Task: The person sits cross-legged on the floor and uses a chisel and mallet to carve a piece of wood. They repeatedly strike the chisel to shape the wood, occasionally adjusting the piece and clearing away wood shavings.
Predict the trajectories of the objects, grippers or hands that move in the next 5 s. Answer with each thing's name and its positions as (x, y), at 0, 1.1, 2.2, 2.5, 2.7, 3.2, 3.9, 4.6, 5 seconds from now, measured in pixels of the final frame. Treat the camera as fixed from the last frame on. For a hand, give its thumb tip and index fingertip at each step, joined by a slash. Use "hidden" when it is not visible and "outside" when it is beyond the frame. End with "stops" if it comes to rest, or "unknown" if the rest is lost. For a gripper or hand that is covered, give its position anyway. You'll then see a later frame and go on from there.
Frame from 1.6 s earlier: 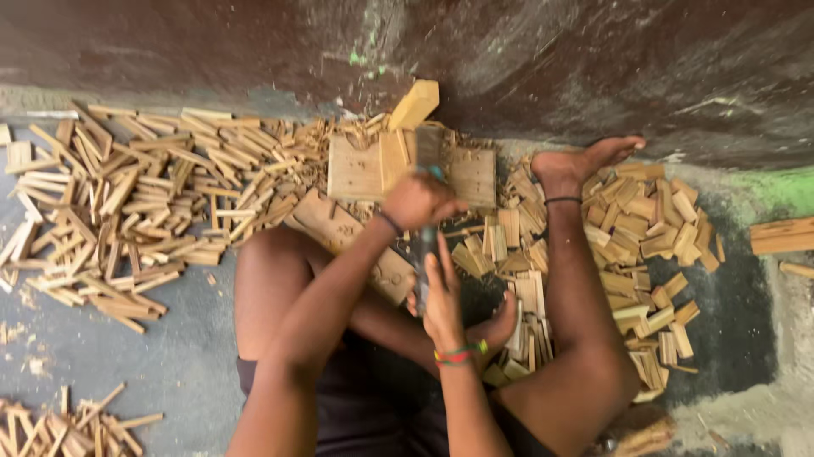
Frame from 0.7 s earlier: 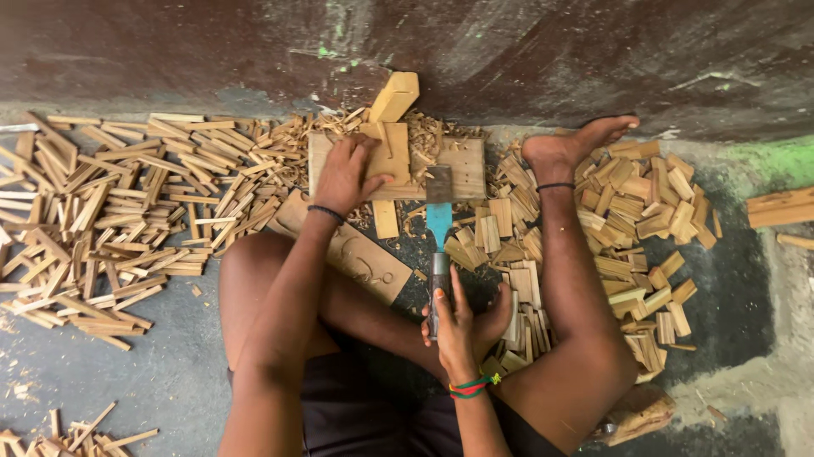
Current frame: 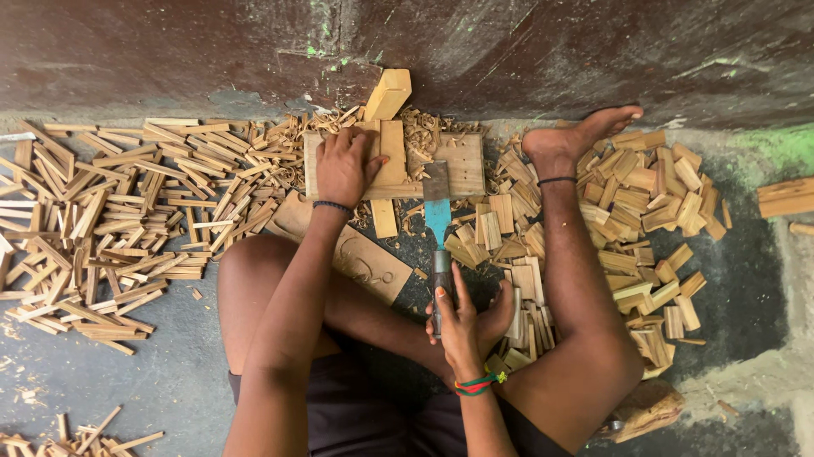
wide chisel with teal blade: (440, 246) (408, 245) (403, 214) (409, 208) (457, 211) (454, 237) (452, 237) (453, 241) (455, 247)
left hand: (387, 158)/(371, 135) (450, 227)/(429, 223) (446, 183)/(429, 188) (438, 185)/(426, 177) (404, 196)/(386, 170) (391, 181)/(370, 139) (385, 157)/(382, 137) (385, 165)/(378, 145) (391, 173)/(361, 125)
right hand: (439, 294)/(454, 266) (420, 299)/(429, 269) (397, 257)/(415, 230) (422, 246)/(426, 221) (456, 256)/(466, 230) (448, 279)/(462, 256) (446, 281)/(462, 256) (442, 286)/(464, 261) (448, 296)/(466, 269)

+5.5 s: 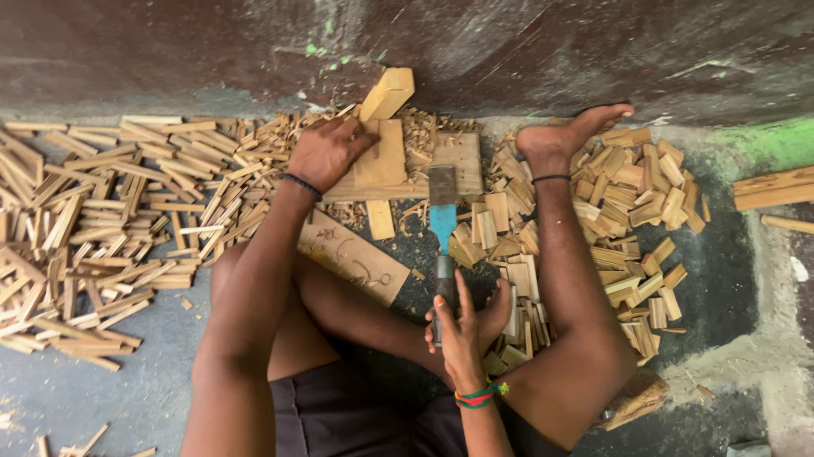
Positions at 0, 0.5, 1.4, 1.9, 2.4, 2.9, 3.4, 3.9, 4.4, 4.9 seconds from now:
wide chisel with teal blade: (443, 250) (439, 250) (437, 251) (432, 250) (417, 249) (411, 250) (405, 217) (424, 209) (457, 250) (455, 248)
left hand: (360, 140)/(377, 136) (381, 147)/(372, 137) (382, 130)/(354, 141) (472, 240)/(462, 215) (457, 232)/(440, 229) (452, 225)/(430, 224) (446, 190)/(437, 191) (440, 198)/(422, 190) (394, 179)/(377, 143) (390, 177)/(371, 151)
right hand: (442, 302)/(458, 275) (437, 302)/(454, 272) (434, 301)/(450, 272) (439, 309)/(450, 277) (433, 307)/(437, 274) (421, 306)/(429, 274) (407, 273)/(417, 245) (438, 252)/(433, 226) (460, 296)/(469, 272) (455, 300)/(466, 271)

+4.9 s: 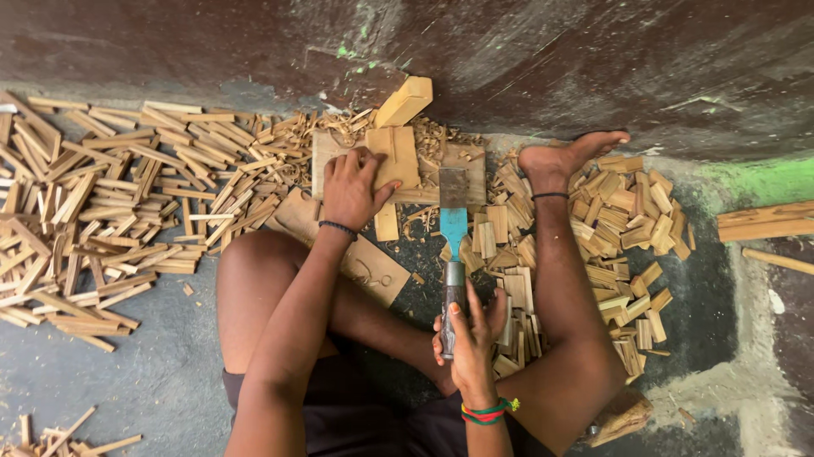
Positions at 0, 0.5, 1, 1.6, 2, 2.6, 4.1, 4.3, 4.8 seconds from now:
wide chisel with teal blade: (455, 256) (433, 252) (414, 237) (411, 225) (418, 215) (502, 270) (523, 338) (605, 374) outside
left hand: (398, 183)/(381, 156) (465, 246)/(453, 213) (454, 236)/(444, 209) (448, 226)/(442, 205) (440, 203)/(429, 191) (391, 146)/(376, 136) outside outside outside
right hand: (453, 306)/(464, 279) (441, 306)/(449, 277) (424, 288)/(430, 259) (413, 275)/(427, 246) (424, 257)/(431, 231) (490, 315)/(505, 289) (492, 397)/(521, 355) (554, 429)/(570, 396) outside

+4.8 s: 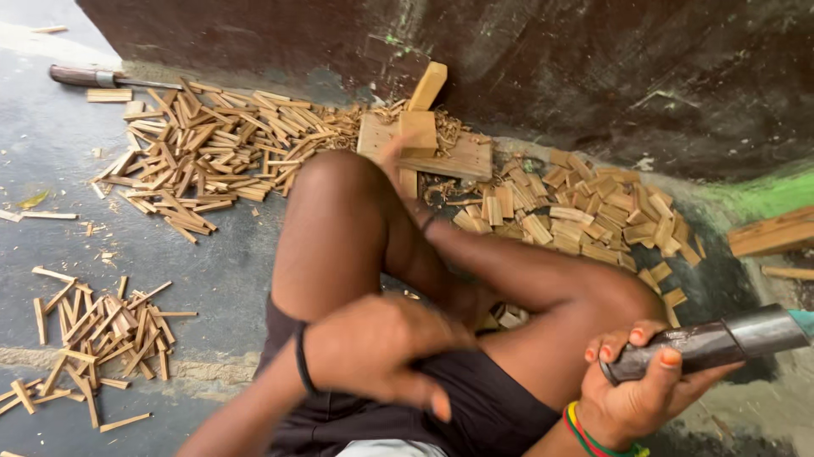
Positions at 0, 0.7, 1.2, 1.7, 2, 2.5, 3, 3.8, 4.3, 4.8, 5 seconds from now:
wide chisel with teal blade: (763, 331) (551, 250) (547, 271) (520, 237) (519, 242) (515, 230) (513, 220) (516, 217) (483, 218) (466, 211) (464, 213)
left hand: (441, 421)/(471, 351) (407, 167)/(399, 127) (409, 187)/(411, 157) (399, 181)/(395, 152) (272, 145)/(270, 132) (188, 152)/(182, 146) (161, 127)/(167, 121) (185, 134)/(195, 135) (333, 113)/(314, 111) (419, 154)/(401, 155) (420, 146)/(402, 150)
right hand: (667, 356)/(740, 339) (500, 283)/(527, 268) (496, 305)/(531, 292) (492, 280)/(515, 261) (498, 286)/(508, 276) (504, 255)/(508, 255) (492, 242)/(503, 243) (483, 233)/(480, 243) (459, 241)/(468, 240) (438, 237)/(444, 240) (435, 239)/(442, 241)

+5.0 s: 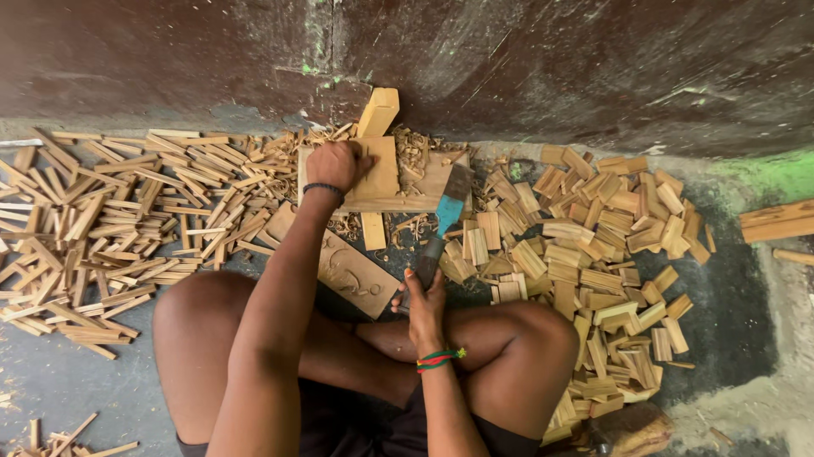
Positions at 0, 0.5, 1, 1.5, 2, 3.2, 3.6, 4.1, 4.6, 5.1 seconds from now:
wide chisel with teal blade: (440, 234) (431, 240) (432, 245) (439, 254) (417, 255) (409, 256) (404, 256) (405, 242) (403, 223) (474, 254)
left hand: (378, 156)/(357, 160) (391, 153)/(365, 159) (368, 134)/(350, 137) (457, 235)/(450, 211) (457, 235)/(440, 235) (450, 229)/(429, 231) (448, 228)/(424, 231) (449, 212)/(418, 215) (443, 193)/(428, 196) (392, 203)/(372, 161)
right hand: (408, 271)/(417, 268) (401, 283)/(416, 276) (409, 289)/(420, 282) (431, 314)/(459, 275) (429, 305)/(436, 274) (411, 309)/(428, 272) (402, 307)/(424, 271) (398, 284)/(418, 254) (404, 268)/(419, 239) (469, 298)/(485, 272)

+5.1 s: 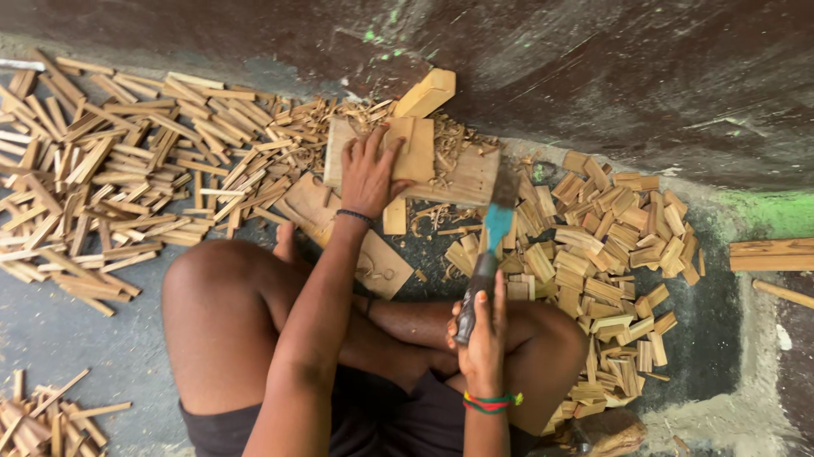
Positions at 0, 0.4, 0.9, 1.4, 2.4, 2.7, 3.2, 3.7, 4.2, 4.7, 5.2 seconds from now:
wide chisel with teal blade: (491, 250) (463, 250) (449, 252) (433, 244) (475, 221) (462, 229) (440, 237) (466, 249) (452, 254) (429, 250) (427, 249)
left hand: (412, 187)/(399, 141) (394, 189)/(381, 137) (402, 189)/(395, 142) (392, 187)/(389, 142) (408, 185)/(398, 134) (403, 159)/(387, 119) (406, 161)/(384, 119) (402, 158)/(380, 116) (452, 191)/(436, 144) (472, 229)/(455, 225) (469, 223)/(441, 231)
right hand: (482, 293)/(498, 269) (455, 295)/(471, 270) (439, 297)/(459, 271) (422, 294)/(444, 260) (458, 266)/(483, 243) (449, 277)/(474, 253) (434, 285)/(454, 259) (461, 296)/(476, 274) (457, 309)/(467, 281) (440, 304)/(446, 274) (438, 304)/(445, 274)

